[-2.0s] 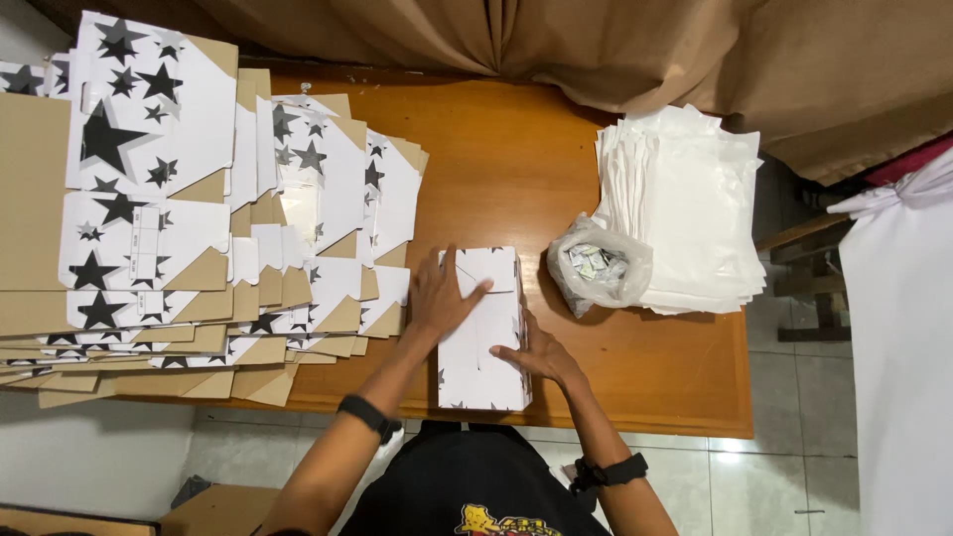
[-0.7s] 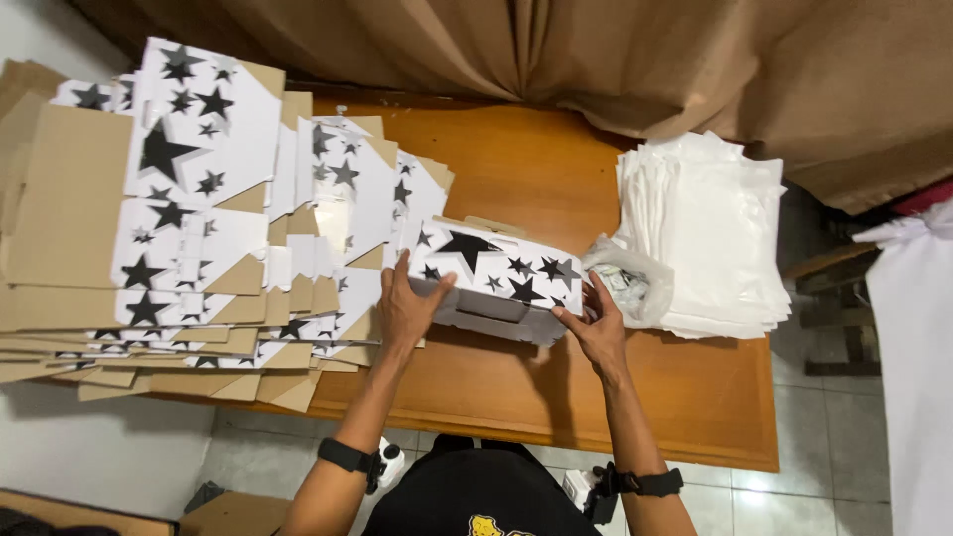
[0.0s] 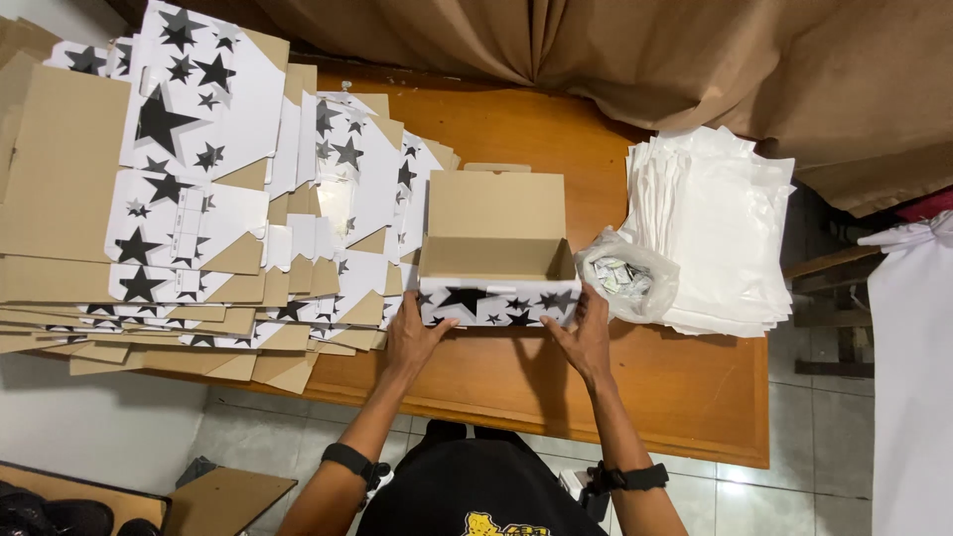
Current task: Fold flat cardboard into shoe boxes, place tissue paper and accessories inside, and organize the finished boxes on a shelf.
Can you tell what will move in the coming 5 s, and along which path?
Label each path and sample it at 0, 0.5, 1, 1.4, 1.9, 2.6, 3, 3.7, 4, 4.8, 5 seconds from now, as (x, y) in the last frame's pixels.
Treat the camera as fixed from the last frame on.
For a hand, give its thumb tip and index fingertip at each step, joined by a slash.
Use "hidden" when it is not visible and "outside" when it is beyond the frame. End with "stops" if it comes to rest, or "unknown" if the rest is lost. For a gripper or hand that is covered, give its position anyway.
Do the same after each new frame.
white shoe box with black stars: (497, 268) (496, 285) (503, 290) (541, 251) stops
white tissue paper sheet: (728, 238) (728, 238) (728, 238) (728, 238) (728, 238) (895, 145) (856, 150) outside outside (585, 306) (566, 299)
left hand: (456, 323)/(416, 294) (445, 338)/(412, 300) (446, 331)/(433, 300) (517, 300)/(504, 269) (691, 277)/(686, 259) (727, 254)/(723, 243) (702, 266)/(707, 256) (744, 257)/(759, 245) (667, 273)/(678, 259) (469, 280)/(469, 255) (464, 288)/(445, 249)
right hand: (544, 319)/(584, 280) (538, 333)/(572, 301) (541, 335)/(572, 307) (603, 322)/(632, 296) (717, 302)/(731, 288) (745, 256)/(744, 239) (731, 263)/(732, 243) (802, 285)/(795, 257) (822, 319)/(737, 296) (632, 313)/(636, 313) (629, 315)/(636, 316)

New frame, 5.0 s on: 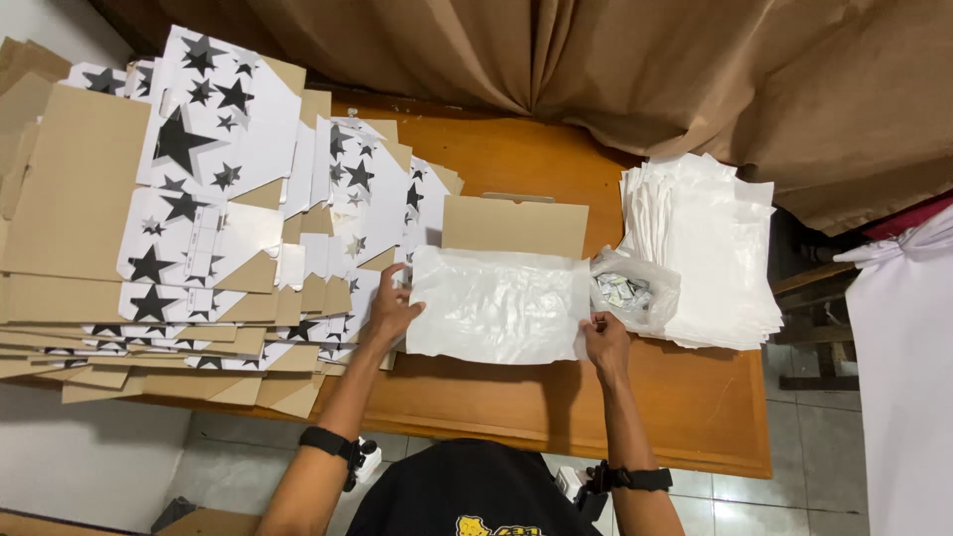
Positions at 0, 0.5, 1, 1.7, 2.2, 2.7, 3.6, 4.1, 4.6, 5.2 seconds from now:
white tissue paper sheet: (497, 307) (494, 296) (497, 299) (494, 308) (491, 322) (492, 313) (513, 298) (524, 299) stops
small white sachet: hidden hidden hidden hidden hidden hidden hidden hidden (592, 272) (556, 298)
left hand: (423, 304)/(403, 267) (431, 311)/(403, 286) (439, 319)/(402, 279) (465, 339)/(472, 294) (454, 335)/(472, 304) (466, 319)/(470, 303) (485, 303)/(484, 294) (590, 284)/(586, 267) (583, 287)/(584, 268) (552, 302)/(549, 293)
right hand: (584, 322)/(591, 322) (567, 323)/(582, 317) (573, 313)/(596, 305) (497, 342)/(514, 292) (514, 352)/(515, 303) (522, 326)/(512, 305) (531, 303)/(533, 285) (615, 282)/(613, 267) (603, 277)/(598, 271) (564, 299)/(565, 294)

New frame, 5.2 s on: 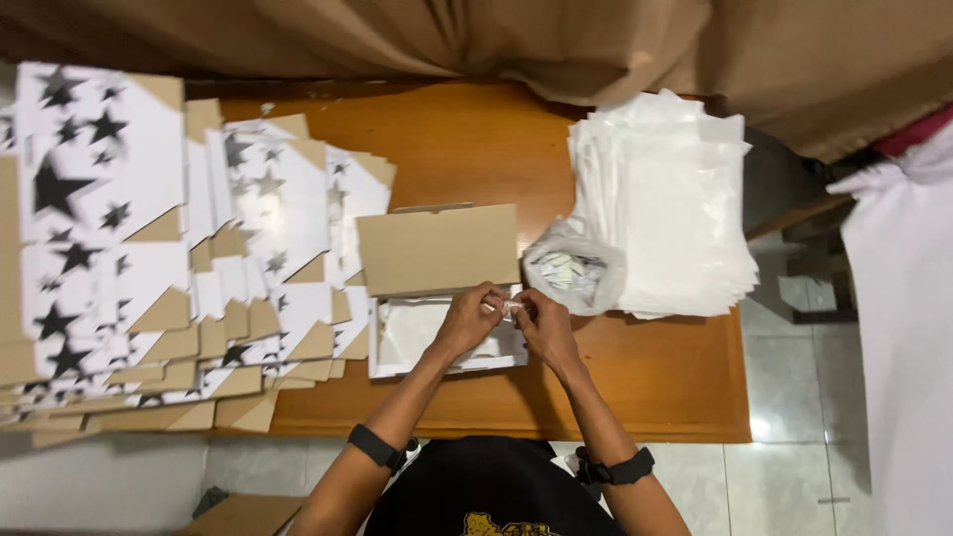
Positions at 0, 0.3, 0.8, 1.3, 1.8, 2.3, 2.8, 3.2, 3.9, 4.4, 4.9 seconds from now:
white shoe box with black stars: (444, 310) (444, 310) (469, 303) (471, 310) (472, 330) (474, 335) (482, 327) stops
small white sachet: (509, 305) (468, 318) hidden hidden hidden hidden hidden hidden hidden hidden hidden
left hand: (504, 309)/(503, 297) (465, 318)/(459, 315) (414, 283)/(395, 266) (393, 261)/(402, 266) (399, 310)/(403, 296) (455, 364)/(452, 324) (465, 366)/(469, 340) (465, 365)/(472, 341) (469, 373)/(471, 346) stops
right hand: (516, 308)/(518, 301) (474, 315)/(476, 313) (528, 293)/(536, 275) (539, 277)/(561, 252) (553, 326)/(552, 308) (505, 353)/(519, 321) (494, 367)/(498, 338) (501, 370)/(497, 338) (491, 383)/(494, 344) (491, 372)/(486, 365) (492, 371)/(481, 364)

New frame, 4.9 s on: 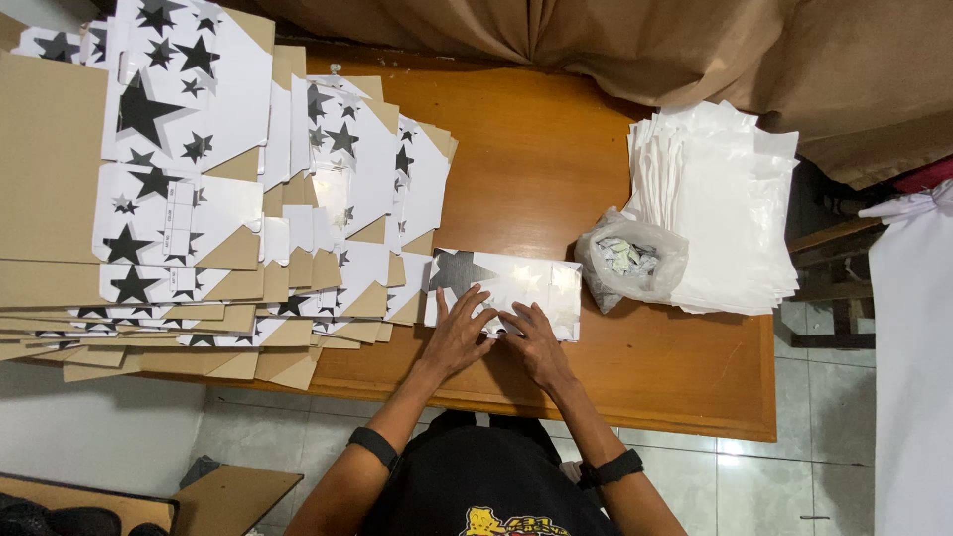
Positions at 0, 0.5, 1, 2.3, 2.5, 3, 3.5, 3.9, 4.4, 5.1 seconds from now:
white shoe box with black stars: (503, 295) (504, 298) (504, 289) (540, 278) (519, 351) outside hidden hidden hidden hidden
left hand: (492, 343)/(494, 315) (489, 340)/(495, 317) (502, 348)/(496, 334) (552, 361)/(490, 324) (534, 451)/(454, 434) outside unknown
right hand: (513, 341)/(502, 334) (508, 340)/(505, 315) (547, 301)/(547, 271) (599, 350)/(610, 282) (592, 440)/(623, 363) outside unknown

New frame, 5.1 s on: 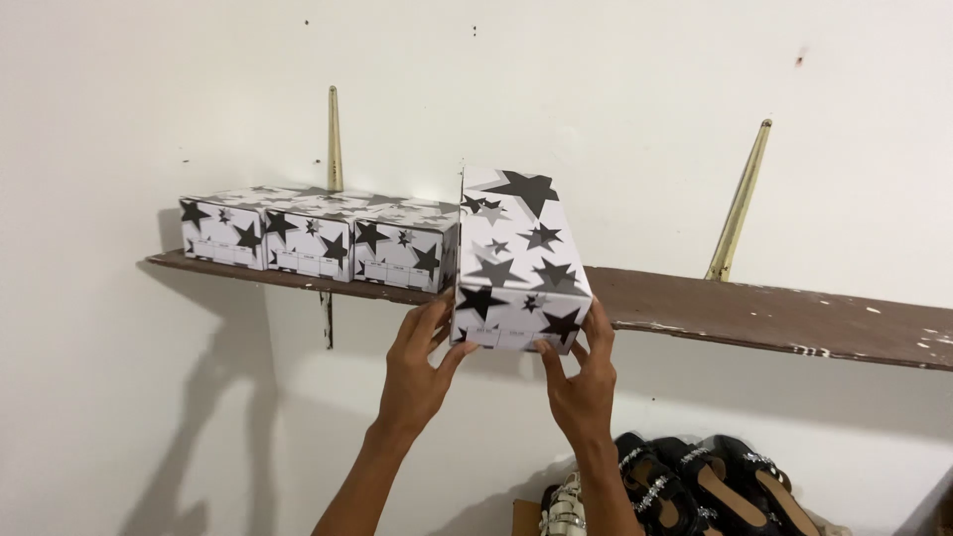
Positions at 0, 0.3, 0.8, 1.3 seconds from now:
white shoe box with black stars: (520, 261) (500, 235) (488, 225) (483, 228)
left hand: (474, 343)/(451, 290) (459, 297)/(439, 245) (459, 271)/(438, 232) (453, 264)/(436, 232)
right hand: (539, 344)/(590, 300) (516, 298)/(566, 257) (503, 268)/(544, 234) (497, 266)/(529, 235)

